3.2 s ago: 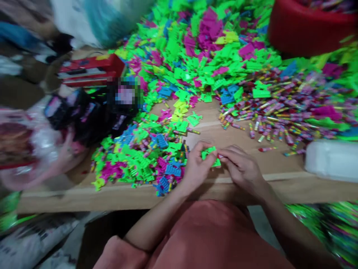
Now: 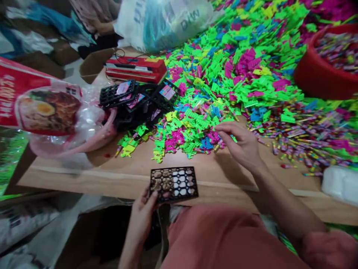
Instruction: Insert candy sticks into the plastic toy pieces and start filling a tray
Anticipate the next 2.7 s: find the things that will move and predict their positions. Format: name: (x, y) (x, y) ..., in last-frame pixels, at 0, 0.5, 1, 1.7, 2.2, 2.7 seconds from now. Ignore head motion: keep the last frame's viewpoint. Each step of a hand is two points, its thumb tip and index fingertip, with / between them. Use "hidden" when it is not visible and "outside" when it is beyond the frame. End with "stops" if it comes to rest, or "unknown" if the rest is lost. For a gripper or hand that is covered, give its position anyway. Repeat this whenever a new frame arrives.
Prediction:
black perforated plastic tray: (174, 184) (197, 184) (195, 183) (198, 174) stops
green plastic toy piece: hidden (191, 150) (190, 169) (174, 185) (175, 179) (177, 180)
blue plastic toy piece: (206, 143) (206, 143) (206, 143) (206, 143) (206, 143) (205, 166)
left hand: (160, 190)/(156, 181) (184, 189)/(178, 174) (183, 186)/(170, 170) (179, 188)/(171, 171) (182, 178)/(174, 167) (178, 182)/(179, 178)
right hand: (220, 134)/(213, 132) (197, 153)/(197, 154) (187, 177)/(187, 176) (177, 186)/(169, 186) (220, 153)/(221, 154) (197, 174)/(200, 173)

